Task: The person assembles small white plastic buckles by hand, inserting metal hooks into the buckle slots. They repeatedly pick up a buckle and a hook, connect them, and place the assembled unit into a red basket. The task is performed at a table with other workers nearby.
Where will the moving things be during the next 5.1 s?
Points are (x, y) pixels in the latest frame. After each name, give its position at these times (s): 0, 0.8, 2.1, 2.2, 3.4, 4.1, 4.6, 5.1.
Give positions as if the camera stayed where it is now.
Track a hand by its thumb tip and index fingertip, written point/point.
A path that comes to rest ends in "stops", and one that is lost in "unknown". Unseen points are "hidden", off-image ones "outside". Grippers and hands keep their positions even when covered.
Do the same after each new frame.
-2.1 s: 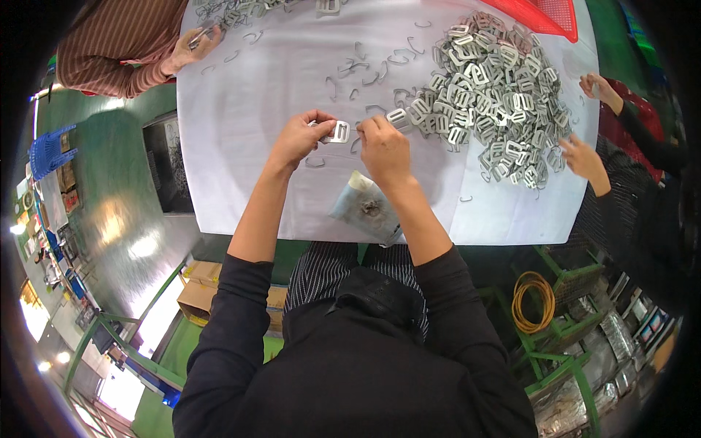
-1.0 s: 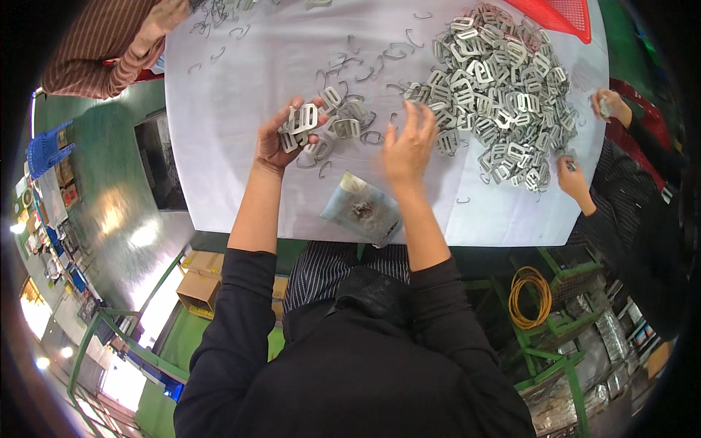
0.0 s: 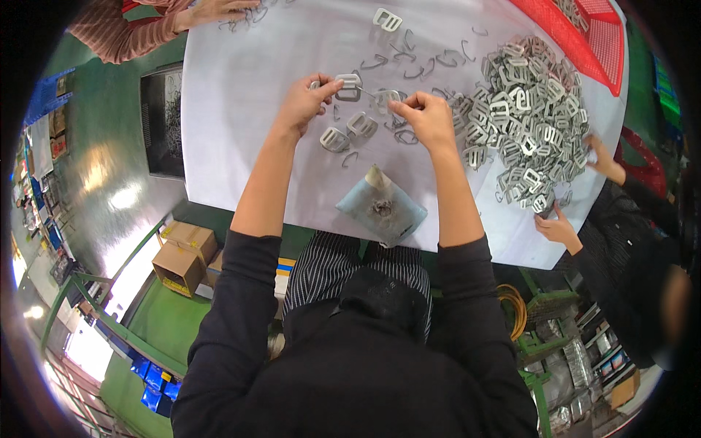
silver-white slotted buckle: (348, 88) (316, 111) hidden hidden hidden hidden hidden hidden
silver-white slotted buckle: (361, 125) (361, 125) (362, 106) (359, 105) hidden hidden hidden hidden
left hand: (345, 89)/(340, 93) (316, 108)/(312, 111) (339, 151)/(328, 134) (339, 152)/(329, 135) outside (328, 121)/(325, 113) (342, 117)/(334, 117) (334, 104)/(346, 95)
right hand: (393, 106)/(404, 110) (391, 28)/(401, 16) (360, 113)/(375, 109) (362, 106)/(375, 102) (496, 30)/(497, 24) (406, 99)/(411, 95) (481, 55)/(478, 49) (458, 45)/(462, 43)

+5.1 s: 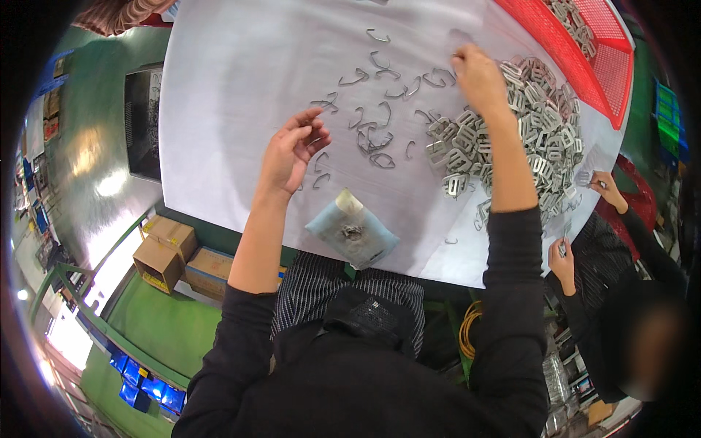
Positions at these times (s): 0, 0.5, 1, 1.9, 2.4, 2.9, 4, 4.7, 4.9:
bunch of metal wire hooks: (372, 139) (372, 139) (372, 139) (372, 139) (366, 141) (345, 129) (303, 145) stops
small handful of metal hooks: hidden (275, 128) (277, 163) hidden hidden hidden hidden hidden hidden
left hand: (305, 121)/(319, 111) (269, 111)/(280, 114) (266, 144)/(282, 147) (202, 140)/(181, 121) (336, 177)/(317, 133) (351, 161)/(329, 109) (291, 154)/(272, 113) (291, 120)/(297, 101) (269, 114)/(288, 104)
right hand: (448, 60)/(453, 57) (418, 111)/(420, 101) (362, 158)/(367, 155) (378, 178)/(385, 167) (366, 162)/(384, 144) (400, 72)/(444, 61) (381, 120)/(401, 103) (380, 92)/(387, 91) (377, 98)/(378, 95)

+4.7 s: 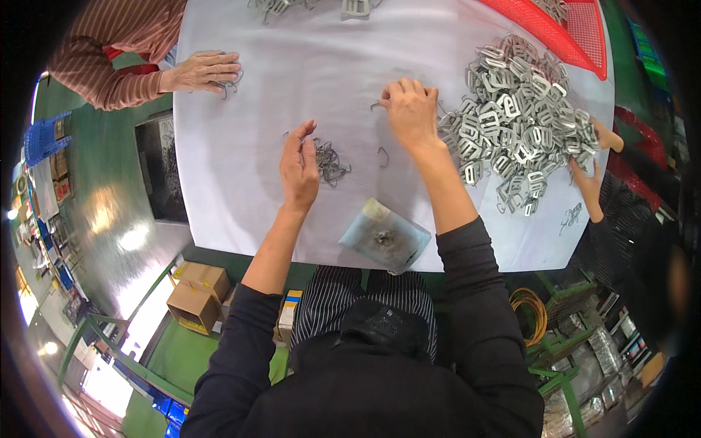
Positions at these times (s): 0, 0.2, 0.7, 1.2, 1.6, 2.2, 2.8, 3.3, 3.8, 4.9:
bunch of metal wire hooks: (328, 163) (328, 163) (300, 152) (336, 158) stops
silver-white slotted buckle: hidden hidden hidden (481, 174) (426, 175) (424, 182) stops
silver-white slotted buckle: hidden hidden hidden hidden (427, 129) (422, 122) (414, 113) hidden hidden hidden
silver-white slotted buckle: hidden hidden hidden hidden hidden (451, 160) (485, 192) (483, 186) hidden hidden
silver-white slotted buckle: hidden hidden hidden hidden hidden hidden (474, 167) (475, 159) (477, 163) (487, 147)
silver-white slotted buckle: hidden hidden hidden hidden hidden hidden (439, 102) (439, 102) (439, 102) (393, 113)
left hand: (308, 140)/(311, 121) (287, 138)/(301, 126) (163, 154)/(170, 153) (336, 133)/(344, 116) (420, 133)/(418, 122) (458, 123)/(441, 110) (403, 96)/(403, 108) (438, 130)/(425, 126) (402, 124)/(390, 127) (399, 121)/(380, 110)
right hand: (384, 101)/(390, 98) (382, 106)/(382, 104) (302, 152)/(292, 136) (469, 170)/(486, 166) (441, 175)/(447, 175) (446, 157)/(452, 154) (485, 168)/(483, 171) (482, 165)/(482, 165) (490, 153)/(482, 153) (470, 143)/(473, 144)

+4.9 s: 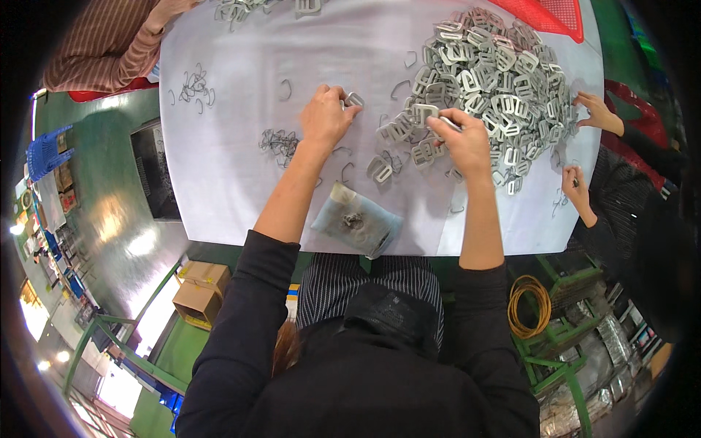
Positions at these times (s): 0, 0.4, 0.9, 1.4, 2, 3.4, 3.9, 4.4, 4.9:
silver-white slotted buckle: (380, 169) (380, 169) (380, 169) (380, 169) (380, 169) (380, 169) (379, 170) (355, 152) hidden
silver-white slotted buckle: (353, 101) (362, 113) (401, 96) hidden hidden hidden hidden hidden hidden
silver-white slotted buckle: (425, 115) (447, 125) (471, 124) hidden hidden hidden hidden hidden hidden
silver-white slotted buckle: hidden hidden hidden hidden hidden (429, 169) (429, 169) (418, 177) (449, 142)
left hand: (359, 108)/(340, 99) (362, 106)/(370, 100) (400, 87)/(401, 82) outside (408, 129)/(403, 123) (388, 139)/(378, 127) (379, 171)/(369, 160) (351, 139)/(359, 142) (351, 122)/(352, 132)
right hand: (429, 121)/(435, 122) (456, 132)/(456, 136) (479, 128)/(480, 133) outside (448, 106)/(451, 104) (427, 164)/(432, 151) (423, 157)/(430, 148) (418, 170)/(424, 160) (435, 158)/(439, 152)

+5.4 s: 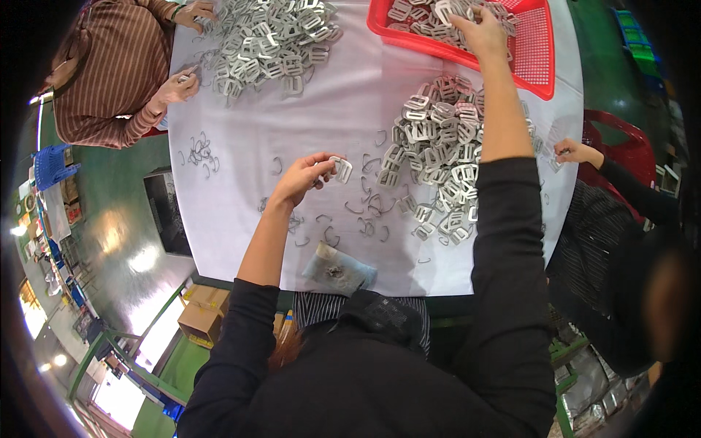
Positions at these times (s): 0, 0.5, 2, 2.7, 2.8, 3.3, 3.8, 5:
silver-white slotted buckle: hidden hidden hidden (343, 193) (346, 185) (353, 190) (360, 195) hidden
silver-white slotted buckle: hidden hidden (426, 232) (392, 239) (387, 243) (399, 227) hidden hidden
silver-white slotted buckle: hidden hidden hidden (412, 197) (412, 197) (397, 187) (421, 223) (435, 231)
left hand: (333, 162)/(344, 160) (329, 154)/(343, 156) (383, 143)/(389, 134) (348, 191)/(349, 178) (343, 187)/(345, 179) (382, 178)/(368, 171) (360, 180)/(364, 181) (405, 160)/(397, 143)
right hand: (461, 15)/(481, 7) (357, 160)/(351, 152) (327, 234)/(327, 213) (389, 229)/(402, 220) (391, 228)/(399, 221) (398, 200)/(403, 200) (428, 228)/(422, 225) (430, 212)/(428, 213)

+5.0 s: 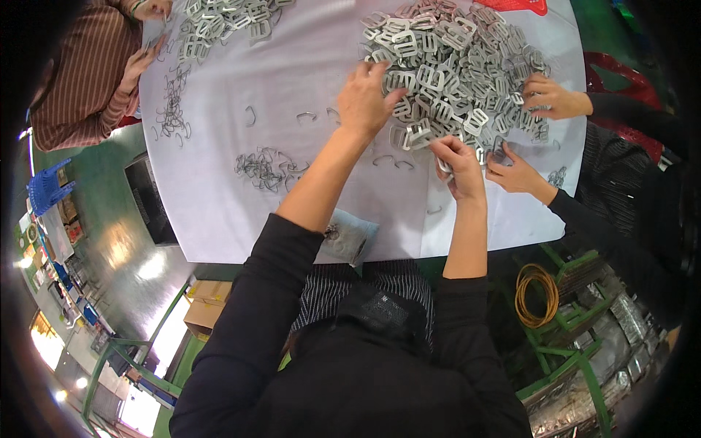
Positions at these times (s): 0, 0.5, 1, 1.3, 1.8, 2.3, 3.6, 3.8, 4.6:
silver-white slotted buckle: hidden (335, 153) (335, 153) (335, 153) (317, 168) (320, 156) hidden hidden hidden
left hand: (396, 88)/(384, 71) (342, 125)/(340, 125) (299, 113)/(311, 138) (312, 133)/(317, 140) (327, 164)/(313, 170) (331, 155)/(318, 164) (390, 65)/(388, 54) (375, 148)/(371, 133) (385, 88)/(374, 84)
right hand: (434, 144)/(432, 146) (440, 96)/(444, 85) (435, 113)/(444, 127) (421, 132)/(429, 142) (378, 170)/(379, 143) (387, 177)/(394, 164) outside (429, 102)/(437, 100) (436, 159)/(437, 147)

